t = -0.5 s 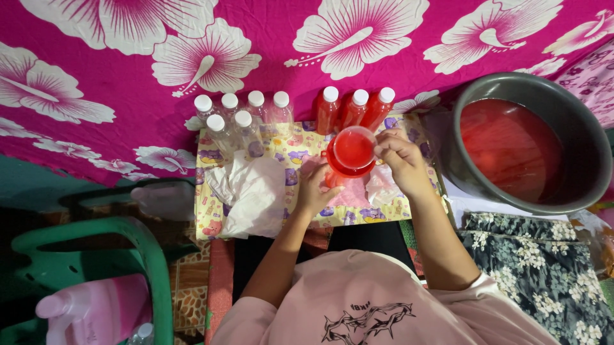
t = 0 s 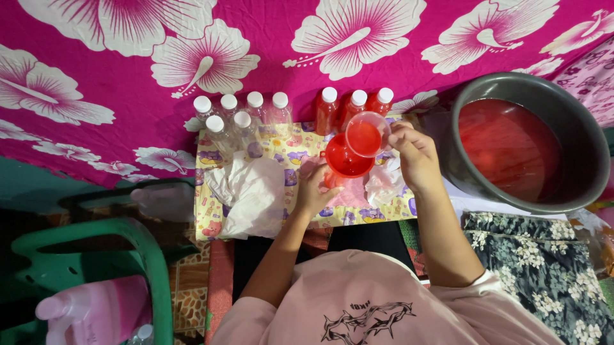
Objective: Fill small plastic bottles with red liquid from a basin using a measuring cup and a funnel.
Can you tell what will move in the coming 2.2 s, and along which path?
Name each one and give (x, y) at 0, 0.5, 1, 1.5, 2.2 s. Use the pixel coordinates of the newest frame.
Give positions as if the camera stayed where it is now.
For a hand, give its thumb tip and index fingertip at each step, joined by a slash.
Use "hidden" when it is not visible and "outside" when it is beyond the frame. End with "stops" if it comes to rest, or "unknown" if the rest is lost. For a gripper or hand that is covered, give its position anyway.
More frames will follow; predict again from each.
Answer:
clear plastic measuring cup: (367, 134) (357, 146) (357, 144) (368, 130) (363, 130)
left hand: (346, 189)/(336, 163) (344, 187)/(335, 161) (345, 189)/(335, 163) (343, 187)/(333, 159) (303, 148)/(316, 146)
right hand: (390, 139)/(386, 149) (381, 147)/(377, 155) (381, 147)/(378, 153) (393, 134)/(390, 143) (385, 135)/(383, 144)

